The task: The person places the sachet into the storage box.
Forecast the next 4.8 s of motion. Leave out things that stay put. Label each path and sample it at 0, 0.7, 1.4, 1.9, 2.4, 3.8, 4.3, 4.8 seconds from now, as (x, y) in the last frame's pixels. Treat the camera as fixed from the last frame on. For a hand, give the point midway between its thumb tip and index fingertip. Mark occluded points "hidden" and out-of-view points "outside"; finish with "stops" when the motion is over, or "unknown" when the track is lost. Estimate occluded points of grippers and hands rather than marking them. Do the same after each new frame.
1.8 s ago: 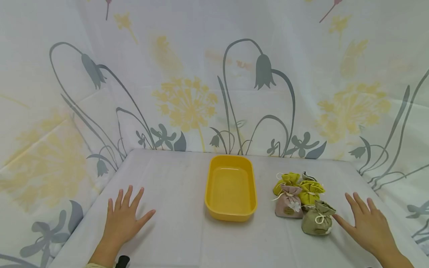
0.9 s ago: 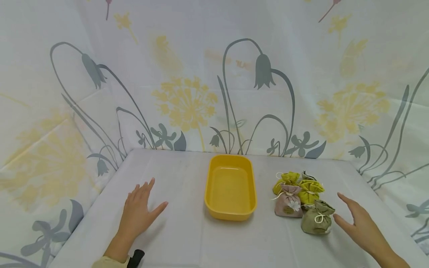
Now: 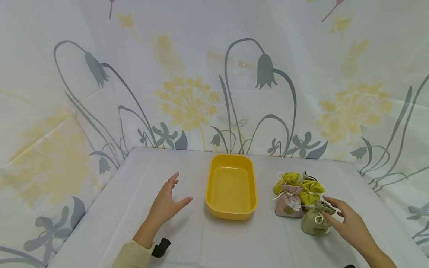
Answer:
olive gray drawstring sachet: (317, 220) (317, 220) (316, 219) (312, 216) (298, 209) (254, 181) (243, 172) (236, 165)
left hand: (187, 185) (205, 186) (211, 189) stops
right hand: (322, 204) (320, 204) (324, 206) (321, 204) (306, 195) (261, 167) (249, 158) (241, 152)

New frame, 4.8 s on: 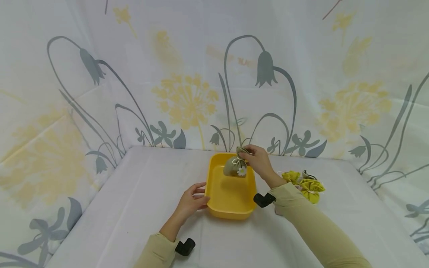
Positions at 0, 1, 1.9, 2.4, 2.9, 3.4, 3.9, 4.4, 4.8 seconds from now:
olive gray drawstring sachet: (236, 165) (223, 163) stops
right hand: (241, 151) (227, 151) (234, 156) (242, 167) (256, 177) (274, 186) (291, 190) (301, 190) (298, 188)

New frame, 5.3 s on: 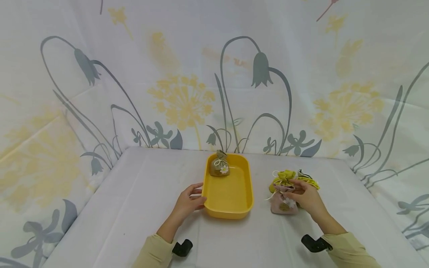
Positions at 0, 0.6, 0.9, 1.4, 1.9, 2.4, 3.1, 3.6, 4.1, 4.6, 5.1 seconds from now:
pink drawstring sachet: (284, 200) (282, 201) (277, 198) (272, 190) (261, 184) (246, 180) (228, 177) (220, 173) stops
right hand: (287, 186) (288, 190) (286, 187) (282, 180) (269, 173) (253, 169) (234, 166) (223, 163) (221, 166) (233, 165) (248, 177)

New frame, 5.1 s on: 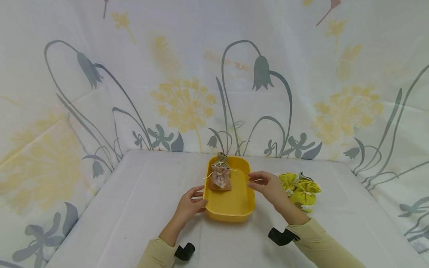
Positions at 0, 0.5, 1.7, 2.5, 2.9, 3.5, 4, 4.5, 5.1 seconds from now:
yellow-green drawstring sachet: (306, 195) (306, 195) (306, 195) (305, 198) (304, 198) (301, 198) (284, 191) (260, 188) (237, 184)
right hand: (249, 179) (269, 189) (321, 189) (310, 189) (311, 190) (312, 192) (296, 185) (269, 180) (243, 174)

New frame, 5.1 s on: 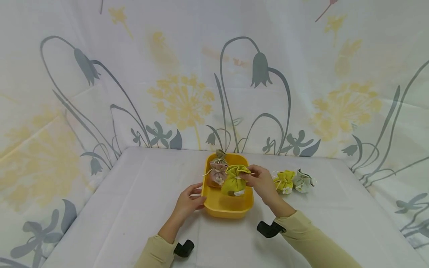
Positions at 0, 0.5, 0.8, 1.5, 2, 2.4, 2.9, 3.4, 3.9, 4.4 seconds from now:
yellow-green drawstring sachet: (235, 182) (222, 183) (218, 186) (216, 189) stops
right hand: (242, 172) (229, 175) (224, 178) (225, 181) (235, 186) (246, 191) (261, 190) (273, 190) (285, 190) (292, 184)

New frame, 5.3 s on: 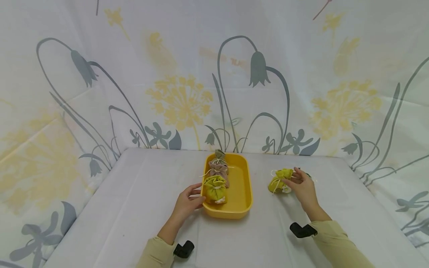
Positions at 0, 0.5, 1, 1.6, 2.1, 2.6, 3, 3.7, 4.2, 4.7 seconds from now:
yellow-green drawstring sachet: (282, 181) (281, 184) (279, 183) (273, 175) (267, 169) (258, 165) (251, 164) (241, 162) (238, 163) (236, 169)
right hand: (290, 172) (285, 177) (284, 175) (279, 167) (271, 160) (261, 154) (255, 153) (245, 152) (242, 154) (243, 161)

